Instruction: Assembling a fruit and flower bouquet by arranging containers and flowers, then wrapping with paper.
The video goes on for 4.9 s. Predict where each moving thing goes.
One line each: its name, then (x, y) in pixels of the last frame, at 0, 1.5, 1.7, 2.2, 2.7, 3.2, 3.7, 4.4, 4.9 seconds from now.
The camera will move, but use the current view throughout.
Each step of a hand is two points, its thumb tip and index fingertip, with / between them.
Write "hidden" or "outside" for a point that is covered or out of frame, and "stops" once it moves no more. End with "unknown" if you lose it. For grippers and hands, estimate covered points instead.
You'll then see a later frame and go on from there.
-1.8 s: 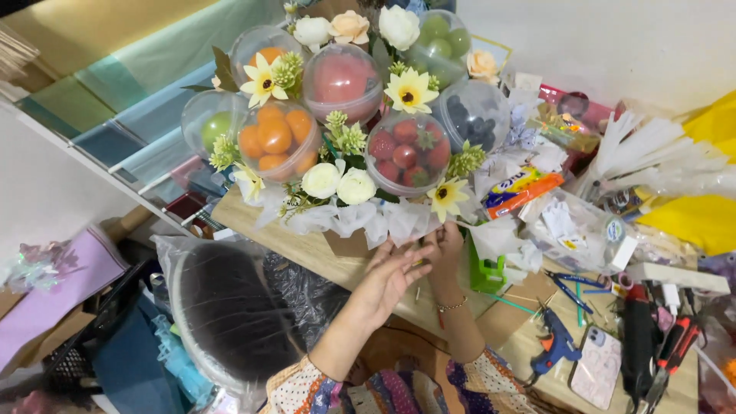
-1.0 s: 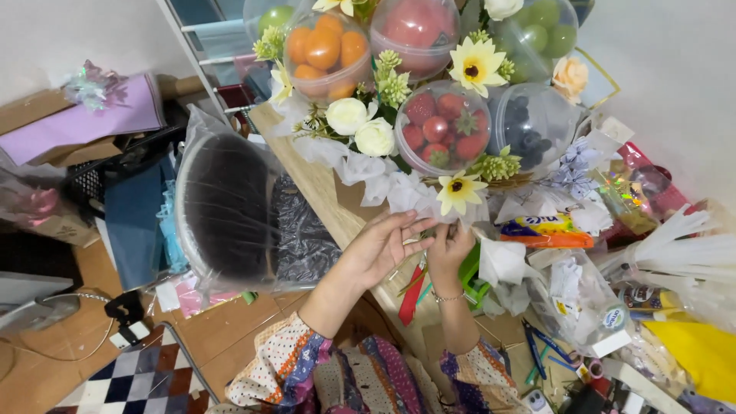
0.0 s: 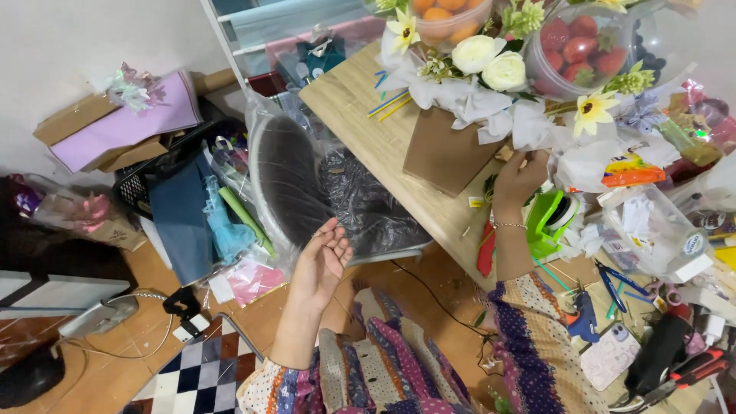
fruit and flower bouquet in brown box: (512, 46) (512, 46) (512, 46) (512, 46) (507, 29) (507, 27) (500, 19) (501, 32) (501, 31)
left hand: (332, 235)/(335, 221) (548, 130)/(554, 139) (546, 131)/(555, 142) (509, 160)/(502, 129) (509, 153)/(515, 122) (508, 149)/(514, 123) (489, 153)/(489, 157) (478, 148)/(475, 158) (482, 143)/(475, 154)
right hand: (531, 152)/(525, 154) (539, 138)/(530, 145) (529, 145)/(524, 151) (526, 134)/(533, 141) (513, 136)/(529, 127) (526, 140)/(547, 120) (515, 133)/(535, 123) (501, 151)/(516, 144) (507, 161)/(518, 154)

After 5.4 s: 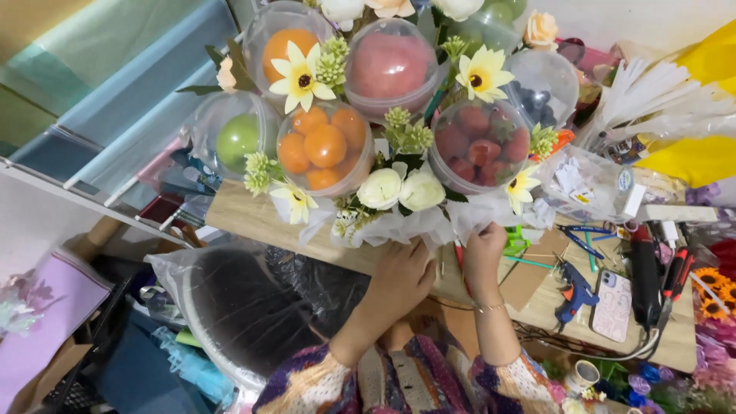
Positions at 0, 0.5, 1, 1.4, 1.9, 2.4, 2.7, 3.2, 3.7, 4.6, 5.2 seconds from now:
left hand: (429, 260)/(434, 239) (294, 251)/(293, 238) (311, 239)/(308, 239) (376, 244)/(365, 226) (324, 254)/(334, 245) (380, 233)/(386, 217) (384, 224)/(389, 207) (322, 157)/(322, 138) (367, 93)/outside outside (246, 39)/(275, 29)
right hand: (467, 226)/(470, 217) (541, 246)/(535, 247) (489, 218)/(486, 216) (446, 230)/(453, 216) (468, 231)/(453, 231) (430, 216)/(414, 206) (444, 212)/(423, 206) (416, 124)/(415, 121) (476, 27)/outside outside outside

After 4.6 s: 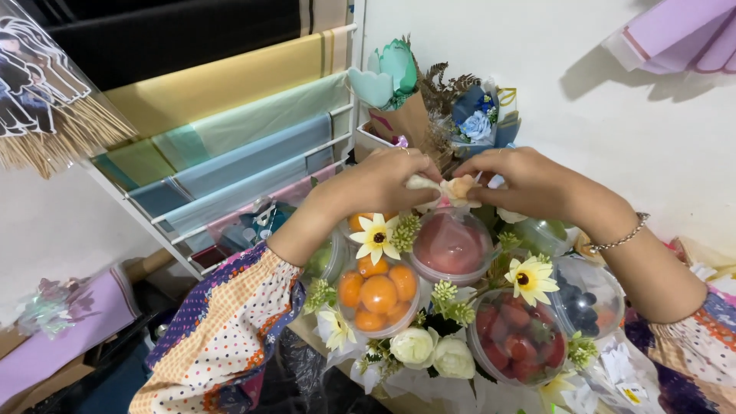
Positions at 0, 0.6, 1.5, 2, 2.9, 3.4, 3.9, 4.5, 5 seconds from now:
fruit and flower bouquet in brown box: (446, 282) (446, 282) (446, 282) (446, 282) (444, 260) (443, 268) (427, 292) stops
left hand: (441, 196)/(440, 183) (341, 239)/(363, 229) (404, 410)/(404, 413) (291, 366)/(296, 361) (373, 350)/(366, 333) (374, 351)/(366, 336) (376, 383)/(356, 360) outside outside
right hand: (467, 194)/(456, 181) (529, 224)/(513, 207) (450, 391)/(453, 389) outside (484, 362)/(496, 357) (481, 364)/(487, 359) outside outside outside

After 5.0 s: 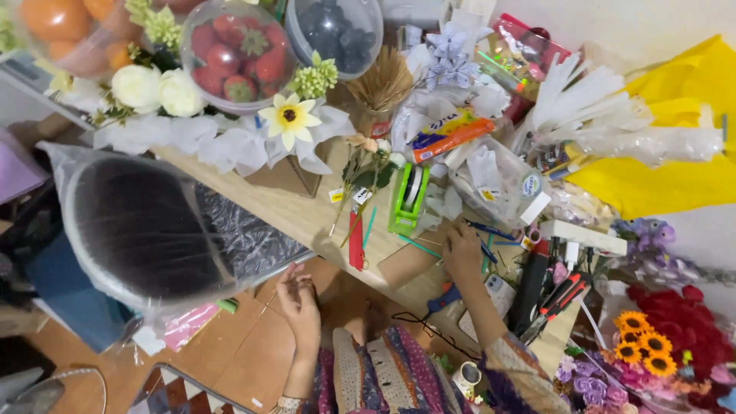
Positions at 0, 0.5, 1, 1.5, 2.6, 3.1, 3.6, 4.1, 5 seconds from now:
folded white paper piece: hidden hidden (441, 203) (448, 235) (356, 255) (301, 208) (252, 157) (249, 156) (259, 146)
left hand: (302, 283)/(293, 266) (291, 303)/(292, 288) (320, 294)/(326, 279) (415, 273)/(418, 260) (358, 276)/(360, 273) (313, 227)/(313, 227) (268, 161)/(269, 162) (259, 157)/(251, 161) (266, 157)/(250, 166)
right hand: (450, 239)/(448, 231) (446, 219)/(448, 214) (446, 220)/(456, 204) (450, 227)/(451, 220) (414, 260)/(411, 254) (413, 239)/(411, 236) (315, 177)/(325, 164) (268, 155)/(302, 135) (256, 150)/(291, 140)

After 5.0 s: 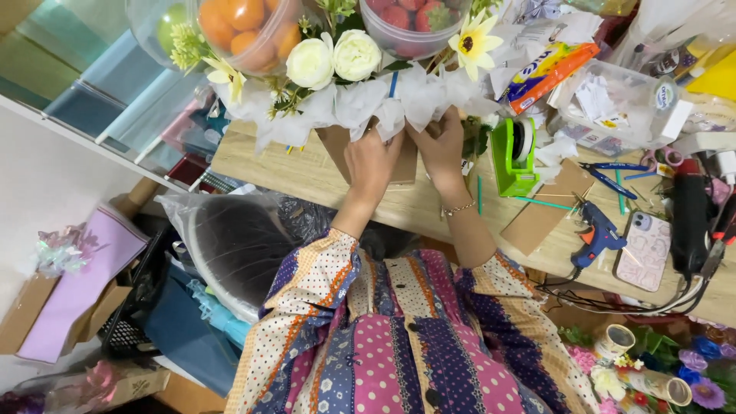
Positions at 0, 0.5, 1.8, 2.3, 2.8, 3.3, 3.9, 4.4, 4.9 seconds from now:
folded white paper piece: (389, 118) (389, 118) (470, 156) (498, 143) (497, 150) (517, 135) (495, 150) (495, 151) (503, 149)
thin wooden stick: hidden hidden hidden hidden (574, 159) (544, 168) (504, 180) stops
left hand: (400, 125)/(384, 140) (407, 128)/(390, 148) (470, 176)/(468, 172) (514, 162)/(510, 163) (519, 165)/(516, 165) (543, 147)/(542, 149) (507, 174)/(508, 176) stops
right hand: (402, 114)/(425, 98) (419, 115)/(436, 97) (500, 191)/(494, 182) (552, 192)/(549, 194) (597, 153)/(606, 146) (548, 188)/(549, 179) (528, 160)/(539, 147) (539, 191)/(548, 173) (527, 183)/(531, 186)

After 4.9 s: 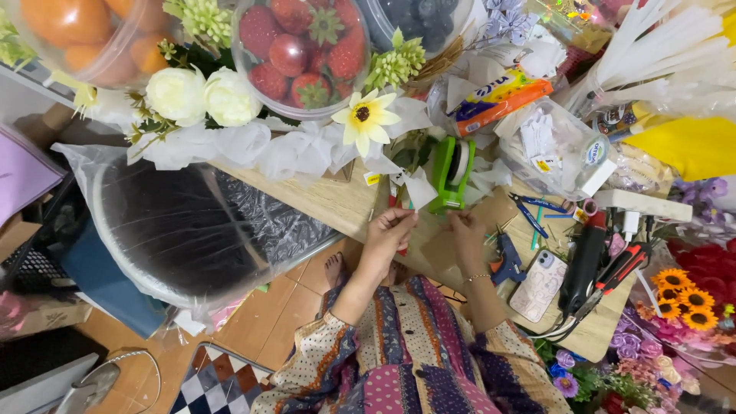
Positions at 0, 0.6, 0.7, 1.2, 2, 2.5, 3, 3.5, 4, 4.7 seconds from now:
folded white paper piece: (419, 189) (432, 200) (426, 211) (373, 316) outside outside outside outside outside outside
thin wooden stick: (413, 219) (425, 233) (422, 243) (358, 341) outside outside outside outside outside outside
left hand: (416, 218)/(417, 216) (426, 233)/(424, 225) (424, 245)/(423, 238) (355, 357)/(355, 354) outside outside outside outside outside outside
right hand: (449, 210)/(453, 213) (432, 235)/(437, 233) (428, 243)/(437, 244) (367, 330)/(380, 337) outside outside outside outside outside outside

